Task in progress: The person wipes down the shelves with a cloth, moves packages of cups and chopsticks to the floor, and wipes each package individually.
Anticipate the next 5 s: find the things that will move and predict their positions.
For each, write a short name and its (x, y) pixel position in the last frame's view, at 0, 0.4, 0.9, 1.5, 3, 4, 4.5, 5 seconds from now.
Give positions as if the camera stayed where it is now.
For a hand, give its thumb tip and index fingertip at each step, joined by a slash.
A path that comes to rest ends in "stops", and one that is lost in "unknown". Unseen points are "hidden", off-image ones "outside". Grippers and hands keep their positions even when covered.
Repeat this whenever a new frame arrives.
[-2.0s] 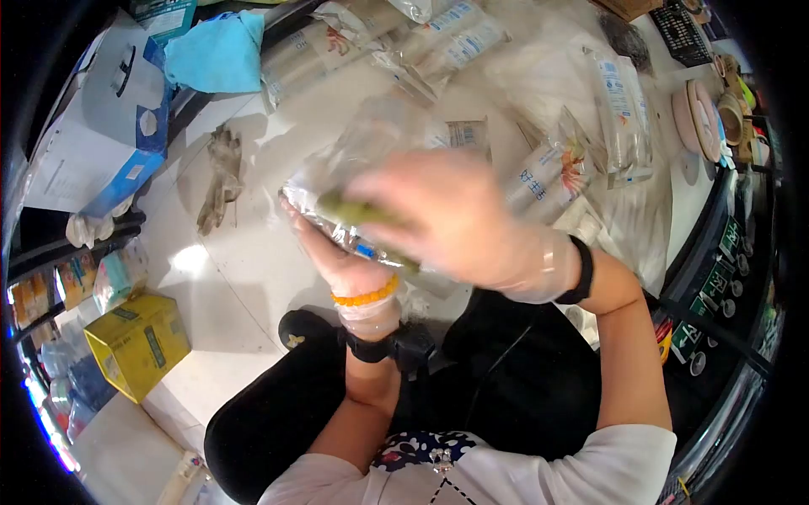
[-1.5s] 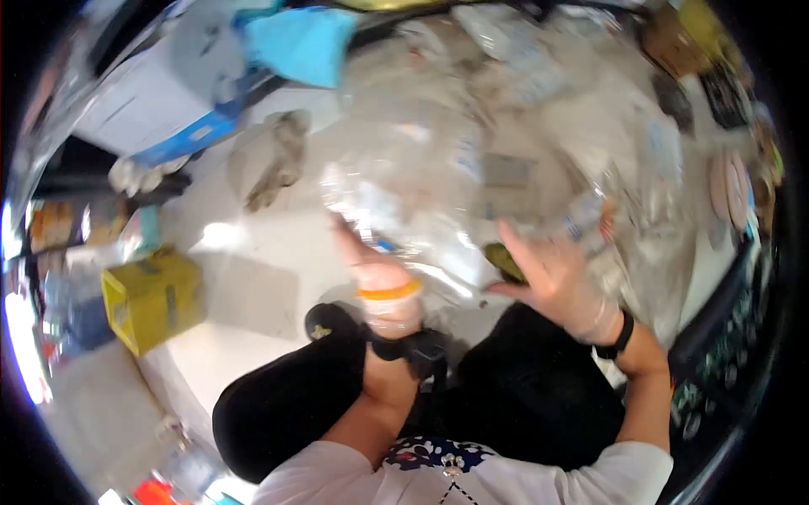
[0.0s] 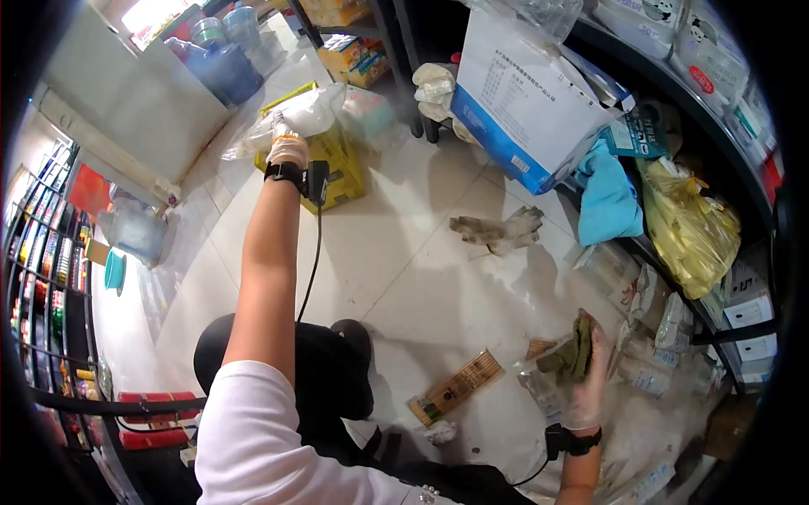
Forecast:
olive green cloth: (573, 352) (589, 377) (597, 439) (555, 434) (579, 378) (566, 335) (534, 343) (523, 335)
clear package of plastic cups: (544, 381) (555, 379) (576, 393) (566, 390) (493, 328) (472, 313) stops
left hand: (275, 108)/(290, 106) (371, 142)/(362, 144) (530, 373)/(520, 354) (548, 355)/(529, 345) (487, 313)/(497, 305) (465, 307)/(471, 293) (454, 300)/(463, 292) (455, 304)/(465, 293)
right hand: (602, 333)/(584, 321) (613, 371)/(605, 352) (617, 424)/(615, 415) (564, 421)/(575, 413) (598, 375)/(596, 359) (533, 345)/(554, 327) (524, 351)/(535, 332) (512, 346)/(521, 327)

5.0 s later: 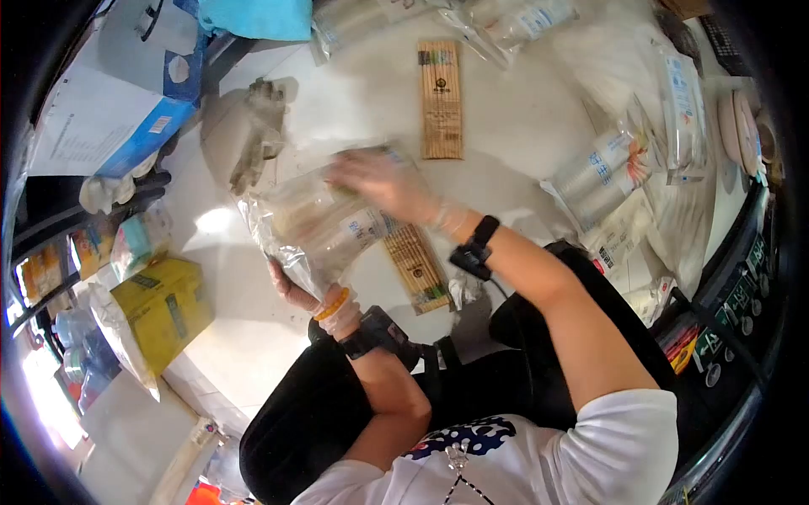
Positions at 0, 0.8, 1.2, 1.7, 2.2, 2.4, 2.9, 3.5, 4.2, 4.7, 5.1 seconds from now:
olive green cloth: (354, 174) (424, 169) (382, 205) (473, 124) (500, 137) (506, 158) (485, 172) (343, 204) (517, 69) (674, 127) (652, 151)
clear package of plastic cups: (322, 217) (345, 201) (362, 198) (429, 182) (430, 186) (430, 186) (391, 166) (76, 368) (108, 344) stops
left hand: (269, 264)/(272, 236) (273, 253)/(280, 226) (273, 248)/(283, 213) (381, 192)/(343, 182) (337, 191)/(323, 194) (346, 192)/(347, 197) (379, 203)/(363, 198) (84, 376)/(88, 361) (77, 384)/(72, 365) (144, 196)/(143, 117) (466, 175)/(451, 153)
right hand: (364, 192)/(339, 176) (439, 187)/(415, 164) (386, 226)/(369, 179) (463, 113)/(467, 103) (491, 123)/(486, 123) (491, 145)/(493, 148) (456, 149)/(453, 157) (318, 188)/(309, 183) (476, 16)/(455, 2) (677, 125)/(672, 121) (651, 130)/(652, 127)

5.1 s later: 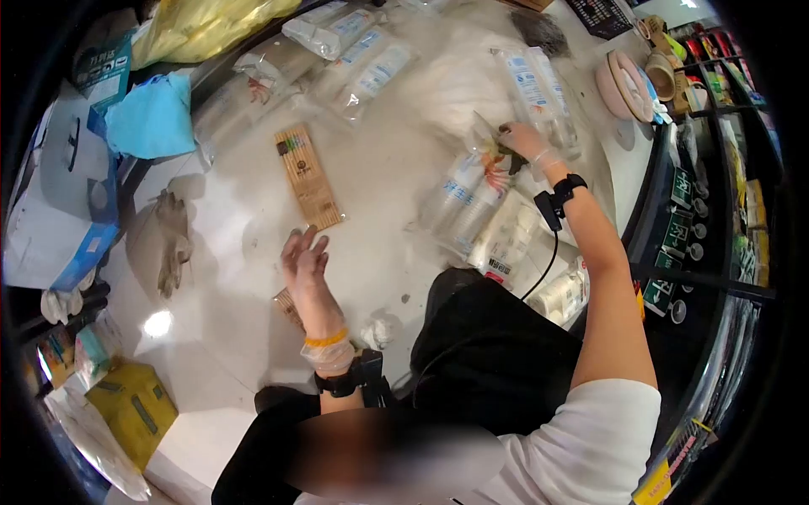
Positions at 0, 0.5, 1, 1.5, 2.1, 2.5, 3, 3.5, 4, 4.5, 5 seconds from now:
olive green cloth: (512, 154) (377, 228) (255, 209) (297, 239) (268, 259) (274, 260) (215, 270) (203, 275) (231, 290) (239, 209) (263, 210)
clear package of plastic cups: (468, 192) (357, 245) (291, 232) (343, 226) (304, 248) (276, 262) (246, 256) (247, 262) (260, 258) (277, 265) (281, 261)
left hand: (304, 250)/(296, 234) (328, 265)/(298, 222) (255, 282)/(263, 275) (276, 254)/(279, 260) (235, 270)/(260, 258) (216, 277)/(231, 265) (192, 290)/(220, 275) (193, 299)/(220, 277) (205, 291)/(225, 267) (216, 280)/(229, 257) (224, 277)/(231, 268)
right hand: (503, 135)/(507, 132) (363, 223)/(358, 220) (253, 218)/(235, 196) (319, 244)/(294, 231) (266, 253)/(274, 236) (272, 251)/(277, 233) (208, 271)/(215, 266) (216, 286)/(213, 279) (230, 295)/(228, 288) (242, 215)/(239, 208) (210, 239)/(215, 232)

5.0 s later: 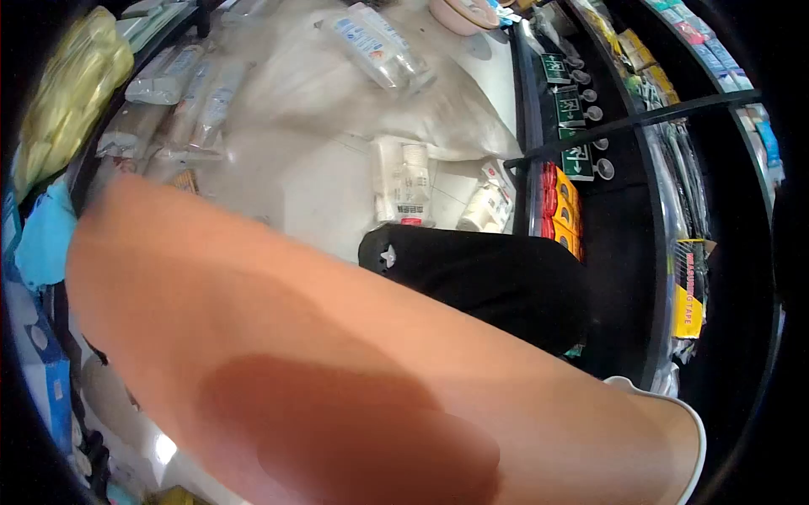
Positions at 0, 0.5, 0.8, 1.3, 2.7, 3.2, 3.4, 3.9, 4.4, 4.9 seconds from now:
olive green cloth: (166, 264) (188, 251) (203, 242) hidden (204, 315) (243, 212) (247, 246) (175, 330) (183, 336) (146, 329)
clear package of plastic cups: (204, 315) (210, 310) (204, 291) (215, 279) (210, 274) (210, 279) (214, 278) (197, 286) (177, 312) (164, 350)
left hand: (171, 353)/(174, 343) (164, 354)/(166, 339) (170, 356)/(168, 335) (180, 358)/(189, 346) (178, 338)/(178, 306) (199, 346)/(199, 342) (222, 328)/(217, 333) (187, 348)/(192, 330) (162, 372)/(162, 340) (156, 389)/(151, 355)
right hand: (139, 321)/(141, 313) (113, 308)/(108, 295) (201, 242)/(194, 228) (196, 350)/(192, 345) (213, 312)/(207, 304) (236, 214)/(236, 206) (252, 245)/(239, 238) (199, 340)/(178, 343) (203, 334)/(181, 347) (152, 324)/(134, 325)

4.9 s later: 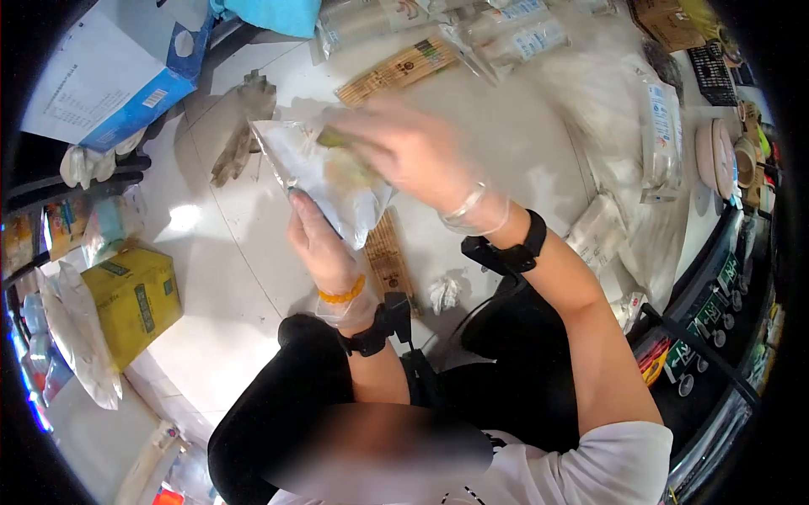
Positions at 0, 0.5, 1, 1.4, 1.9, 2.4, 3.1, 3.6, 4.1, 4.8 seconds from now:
olive green cloth: (346, 144) (337, 169) hidden hidden hidden (382, 170) (481, 176) (466, 161) (507, 159) (425, 189)
clear package of plastic cups: (331, 174) (328, 172) (313, 188) (441, 144) (383, 180) (425, 162) (424, 172) (425, 167) (424, 164) (427, 138)
left hand: (285, 197)/(307, 164) (273, 204)/(291, 167) (259, 208)/(272, 167) (311, 169)/(315, 161) (342, 182)/(328, 182) (386, 152)/(371, 132) (372, 154)/(366, 130) (373, 156)/(366, 129) (415, 165)/(383, 146) (333, 182)/(351, 174)
right hand: (357, 147)/(339, 129) (365, 188)/(334, 164) (320, 172)/(313, 154) (275, 135)/(273, 121) (327, 137)/(313, 120) (404, 179)/(378, 167) (496, 188)/(473, 176) (486, 176)/(464, 162) (511, 148)/(498, 144) (444, 188)/(421, 172)

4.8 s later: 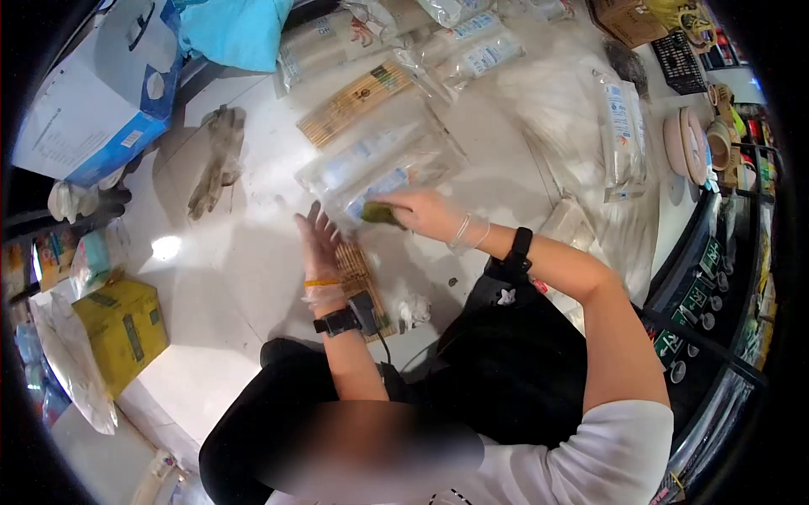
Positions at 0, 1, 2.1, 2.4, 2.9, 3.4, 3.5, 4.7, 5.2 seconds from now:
olive green cloth: (380, 213) (408, 130) (455, 72) (551, 21) (477, 127) (532, 38) (585, 41) (376, 97) (394, 126)
clear package of plastic cups: (382, 164) (368, 184) (363, 169) (362, 164) (362, 182) (386, 182) (363, 176) hidden (45, 387)
left hand: (298, 212)/(316, 203) (339, 207)/(320, 197) (320, 237)/(305, 200) (315, 242)/(301, 208) (301, 253)/(289, 213) (336, 249)/(316, 220) (315, 252)/(296, 221) unknown
right hand: (398, 211)/(376, 198) (414, 138)/(398, 123) (456, 49)/(439, 58) (551, 5)/(530, 6) (487, 66)/(437, 43) (542, 6)/(546, 25) (596, 10)/(592, 32) (355, 52)/(385, 69) (367, 84)/(405, 96)

